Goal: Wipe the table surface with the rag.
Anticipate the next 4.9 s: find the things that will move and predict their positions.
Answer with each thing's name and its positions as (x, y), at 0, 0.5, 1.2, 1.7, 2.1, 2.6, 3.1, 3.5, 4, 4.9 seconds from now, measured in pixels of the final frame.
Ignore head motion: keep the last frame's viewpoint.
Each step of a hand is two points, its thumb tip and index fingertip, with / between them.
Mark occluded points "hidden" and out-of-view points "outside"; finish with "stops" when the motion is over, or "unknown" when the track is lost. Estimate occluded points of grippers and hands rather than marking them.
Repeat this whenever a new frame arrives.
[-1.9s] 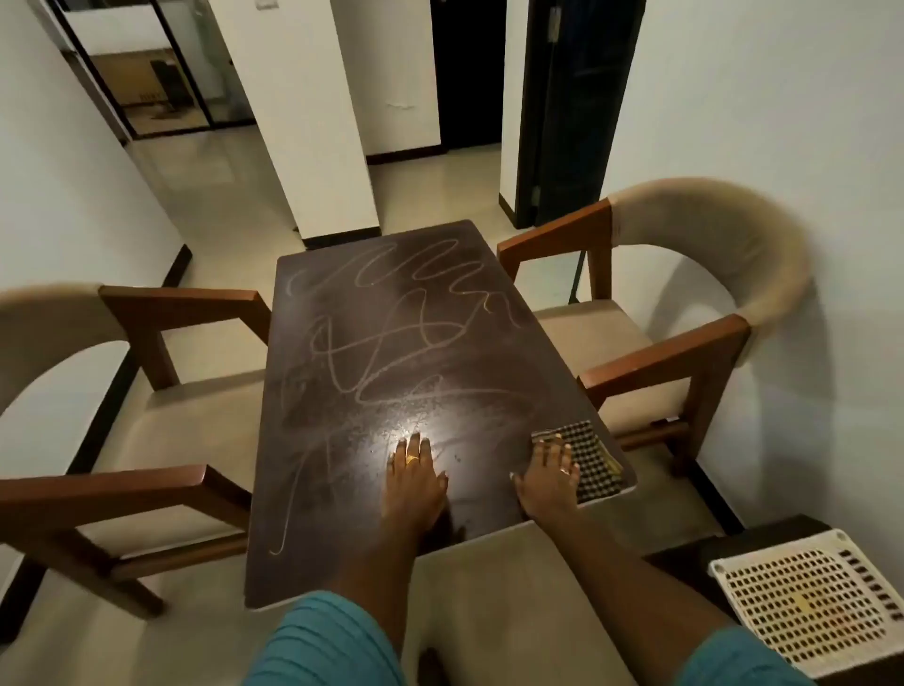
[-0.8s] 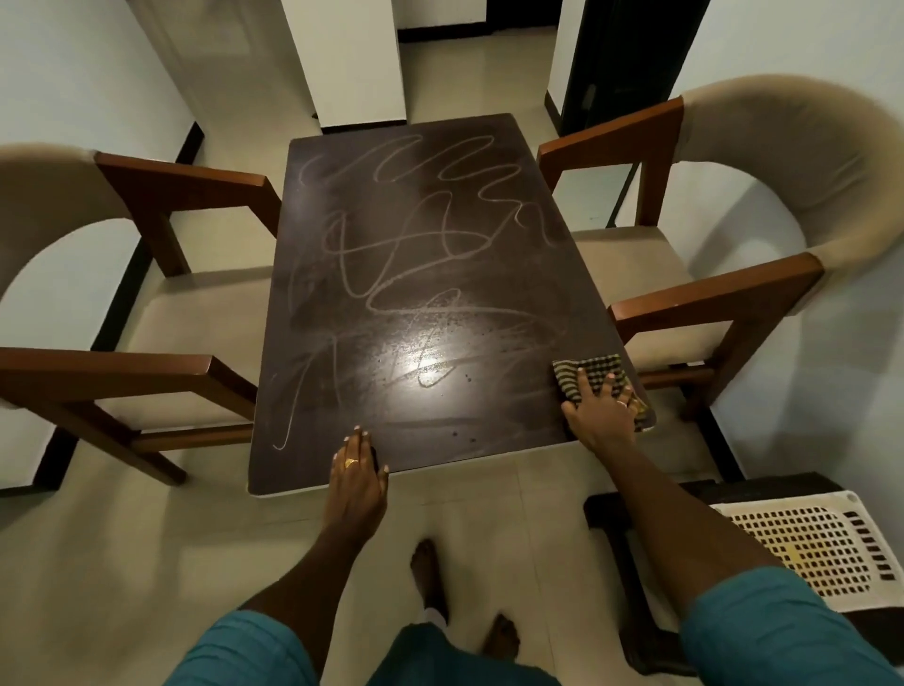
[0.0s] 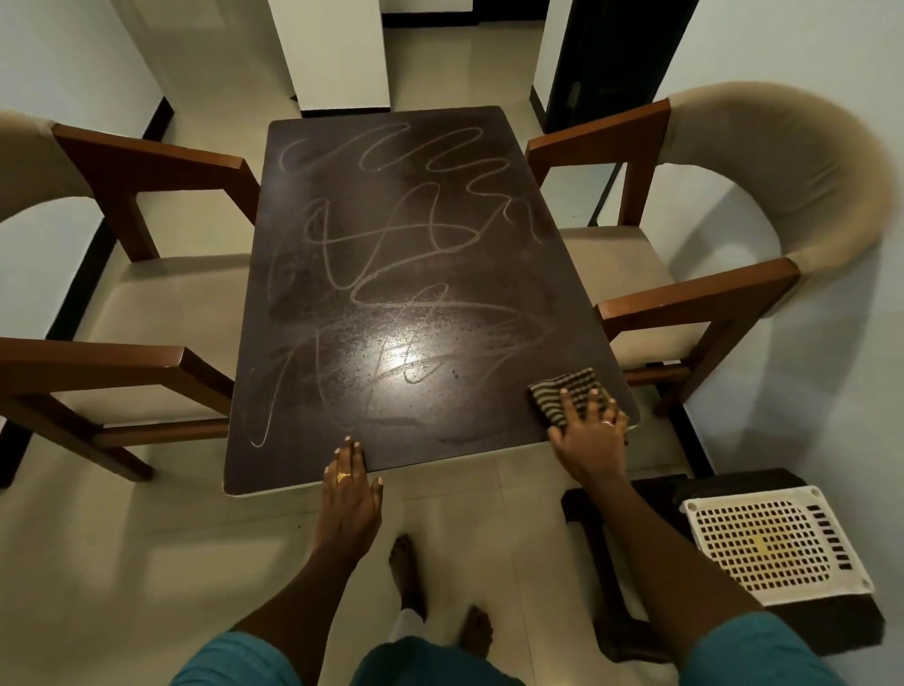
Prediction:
checkered rag: (572, 400) (577, 399) (244, 451) (255, 376) (252, 366) (250, 452) (255, 343) (249, 385) (300, 411) (476, 377)
left hand: (377, 476)/(353, 442) (308, 499)/(278, 466) (207, 511)/(179, 478) (213, 482)/(185, 454) (201, 479)/(196, 450) (188, 477)/(182, 450) (213, 428)/(213, 413) (180, 463)/(178, 457) (231, 463)/(225, 455) (231, 478)/(209, 463)
right hand: (551, 426)/(567, 393) (544, 410)/(569, 382) (209, 498)/(218, 449) (236, 409)/(233, 372) (235, 398)/(229, 363) (235, 495)/(220, 456) (236, 372)/(232, 340) (230, 417)/(222, 385) (278, 446)/(284, 405) (441, 389)/(465, 361)

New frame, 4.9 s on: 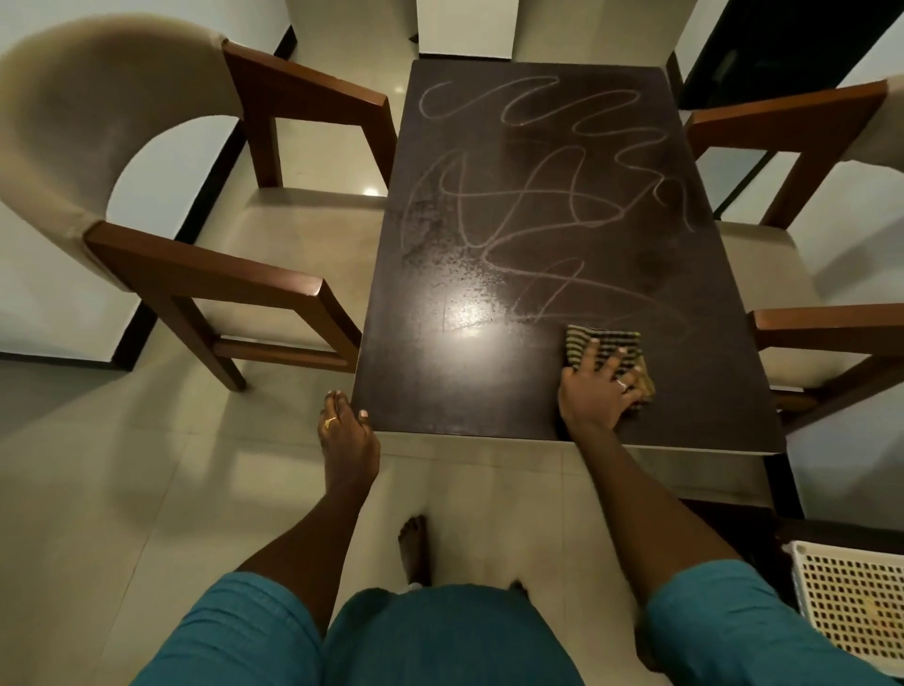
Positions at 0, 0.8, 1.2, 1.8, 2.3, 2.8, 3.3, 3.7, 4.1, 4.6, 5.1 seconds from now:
checkered rag: (607, 365) (505, 404) (580, 409) (416, 336) (655, 331) (731, 340) (492, 338) (602, 359) (768, 409) (569, 403) (440, 410)
left hand: (359, 412)/(339, 393) (385, 375)/(370, 360) (390, 369)/(375, 353) (368, 327)/(364, 315) (417, 319)/(403, 304) (403, 317)/(395, 302) (380, 346)/(365, 332) (386, 346)/(368, 337) (378, 356)/(365, 338) (372, 368)/(363, 346) (353, 363)/(360, 363)
right hand: (567, 369)/(596, 345) (495, 477)/(501, 429) (544, 448)/(562, 428) (384, 364)/(394, 329) (623, 336)/(653, 316) (692, 337)/(723, 324) (463, 366)/(472, 332) (573, 381)/(592, 348) (721, 413)/(764, 387) (535, 429)/(549, 392) (435, 463)/(428, 422)

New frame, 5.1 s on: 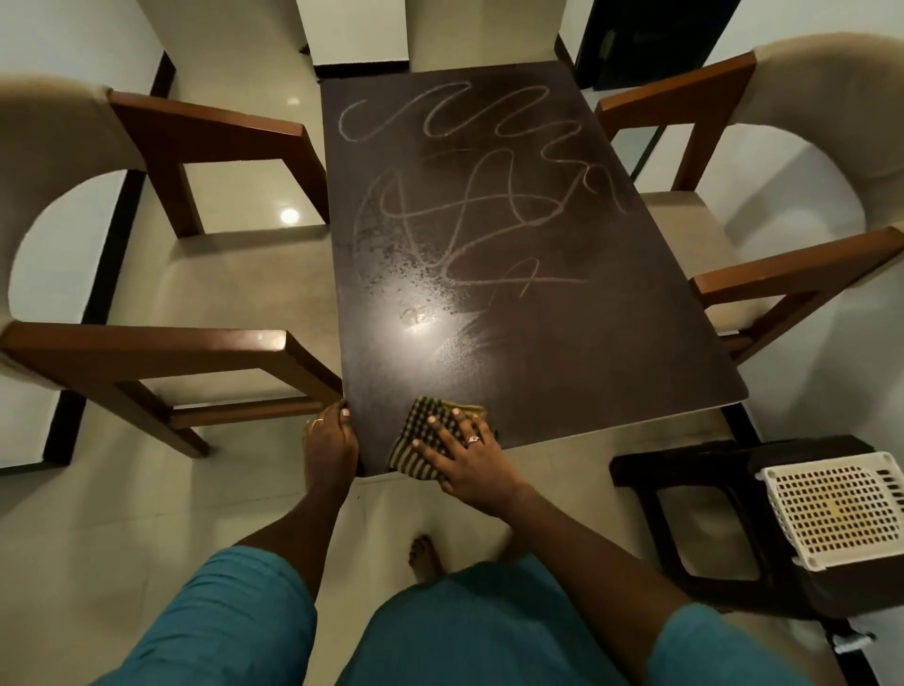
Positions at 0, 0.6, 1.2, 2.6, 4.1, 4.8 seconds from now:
checkered rag: (438, 437) (583, 401) (402, 357) (362, 244) (556, 248) (401, 314)
left hand: (341, 412)/(346, 410) (334, 395)/(341, 406) (307, 379)/(324, 405) (341, 297)/(339, 291) (348, 311)/(339, 301) (337, 321)/(325, 301)
right hand: (446, 490)/(429, 451) (597, 444)/(579, 423) (404, 390)/(379, 363) (352, 267)/(344, 242) (533, 263)/(546, 241) (395, 360)/(393, 330)

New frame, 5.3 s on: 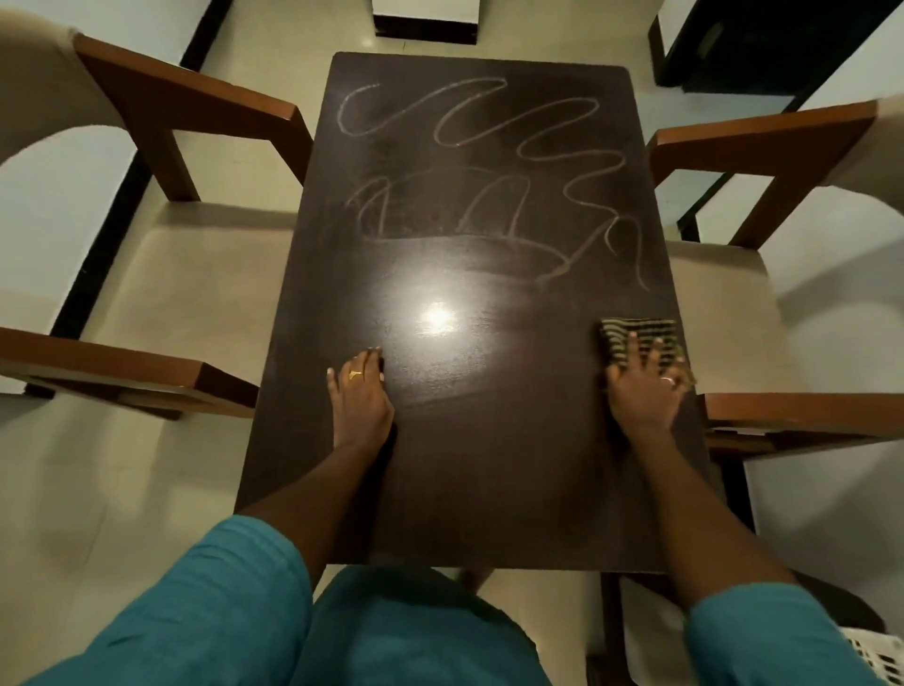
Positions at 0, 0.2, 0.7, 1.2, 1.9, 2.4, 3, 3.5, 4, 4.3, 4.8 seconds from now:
checkered rag: (644, 351) (673, 348) (434, 378) (635, 412) (579, 413) (518, 410) (655, 354) (639, 245) (657, 312) (613, 305) (424, 319)
left hand: (374, 374)/(374, 346) (371, 388)/(373, 359) (338, 387)/(326, 360) (420, 399)/(413, 373) (404, 395)/(400, 368) (418, 377)/(415, 353) (473, 348)/(476, 328) (457, 325)/(458, 306) (437, 345)/(439, 322) (346, 341)/(341, 320) (325, 330)/(320, 311)
right hand: (612, 368)/(636, 339) (642, 358)/(668, 333) (406, 415)/(411, 372) (599, 435)/(620, 400) (533, 440)/(555, 400) (493, 485)/(501, 436) (622, 373)/(636, 338) (615, 264)/(622, 238) (625, 325)/(645, 298) (571, 311)/(598, 286) (405, 353)/(410, 314)

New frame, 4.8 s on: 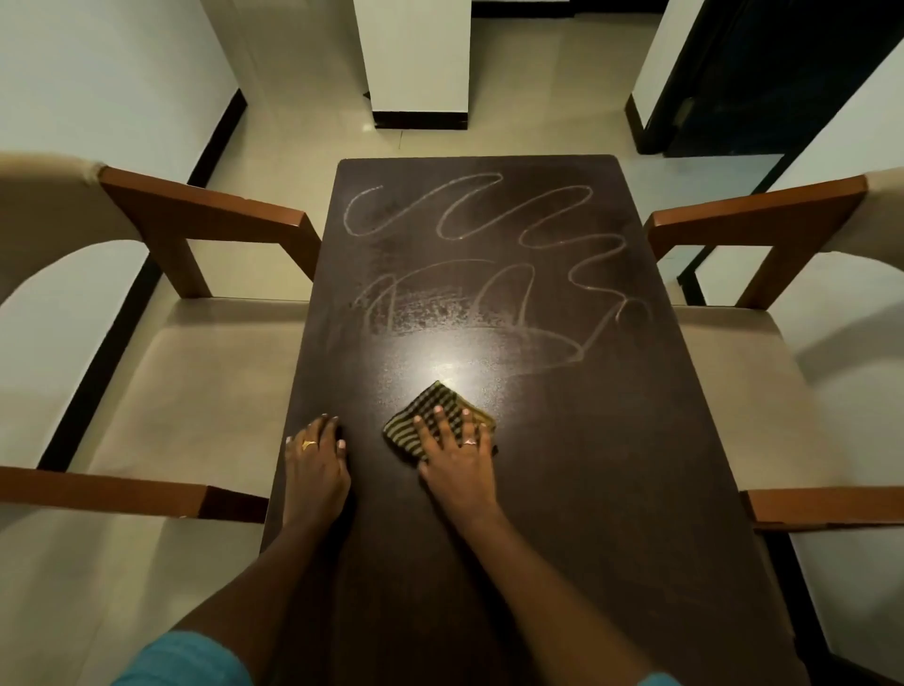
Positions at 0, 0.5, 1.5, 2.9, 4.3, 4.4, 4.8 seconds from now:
checkered rag: (438, 421) (645, 373) (371, 320) (342, 262) (537, 275) (539, 281) (383, 284)
left hand: (336, 443)/(331, 420) (320, 424)/(314, 403) (294, 394)/(295, 377) (293, 366)/(294, 342) (303, 357)/(307, 334) stops
right hand: (420, 460)/(423, 416) (608, 376)/(635, 355) (353, 349)/(358, 314) (324, 283)/(328, 256) (505, 284)/(530, 265) (508, 289)/(533, 272) (355, 302)/(370, 273)

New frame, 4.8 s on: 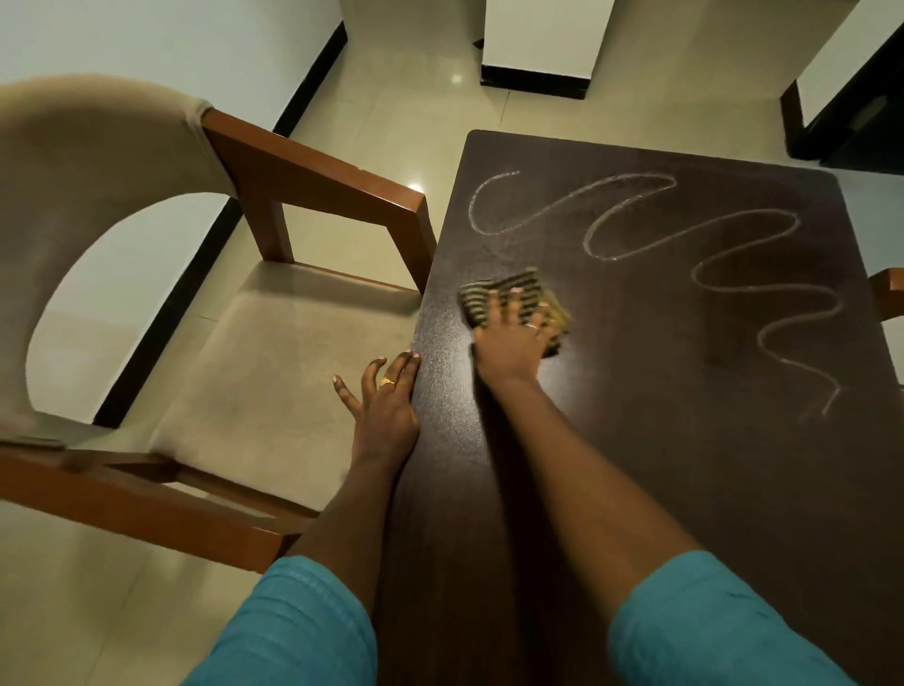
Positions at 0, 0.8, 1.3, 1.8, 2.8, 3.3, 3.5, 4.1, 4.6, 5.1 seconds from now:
checkered rag: (513, 307) (892, 409) (637, 411) (863, 426) (724, 344) (843, 314) (716, 270) (598, 259) (714, 287) (457, 258)
left hand: (410, 393)/(413, 354) (443, 415)/(457, 361) (524, 431)/(531, 378) (587, 412)/(587, 373) (613, 385)/(586, 355) (541, 346)/(518, 318) (485, 334)/(459, 309) (447, 328)/(424, 307) (425, 324)/(407, 310) (426, 328)/(413, 308)
right hand: (477, 324)/(498, 289) (845, 414)/(878, 390) (600, 445)/(616, 400) (816, 446)/(842, 412) (712, 376)/(703, 336) (800, 315)/(820, 294) (679, 281)/(695, 257) (583, 285)/(582, 254) (672, 295)/(694, 281) (446, 294)/(439, 267)

